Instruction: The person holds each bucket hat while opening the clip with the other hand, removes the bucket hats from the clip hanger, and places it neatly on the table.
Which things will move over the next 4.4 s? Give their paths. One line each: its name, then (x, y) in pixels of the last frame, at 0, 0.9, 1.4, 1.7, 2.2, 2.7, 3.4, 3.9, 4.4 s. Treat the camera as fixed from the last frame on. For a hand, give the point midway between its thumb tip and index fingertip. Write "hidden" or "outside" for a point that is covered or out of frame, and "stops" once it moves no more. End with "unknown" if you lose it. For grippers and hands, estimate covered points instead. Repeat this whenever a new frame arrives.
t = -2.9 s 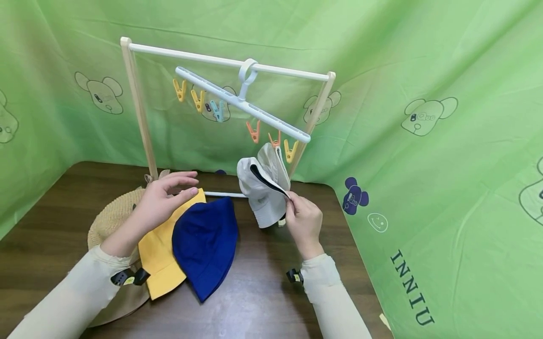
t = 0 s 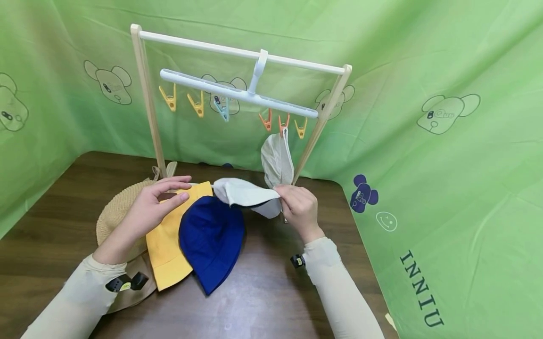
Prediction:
white smiley bucket hat with black lining: (248, 196) (245, 224) (245, 231) (246, 234) (247, 237) stops
right hand: (293, 189) (289, 217) (288, 231) (288, 238) (287, 243) (287, 247) (290, 246) (294, 234) (299, 221)

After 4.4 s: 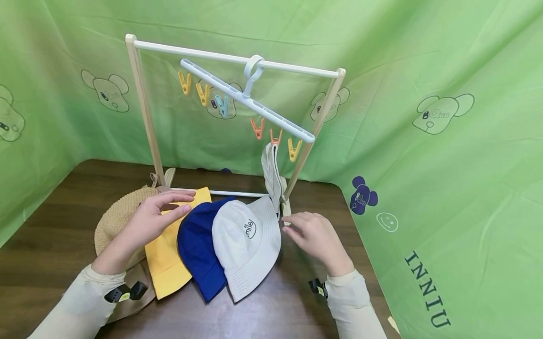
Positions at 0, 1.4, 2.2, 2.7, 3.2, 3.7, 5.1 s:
left hand: (207, 203) (224, 203) (256, 180) (268, 169) (278, 158) (289, 151) (295, 140)
right hand: (297, 224) (307, 207) (307, 206) (308, 205) (303, 205) (300, 203) (291, 195)

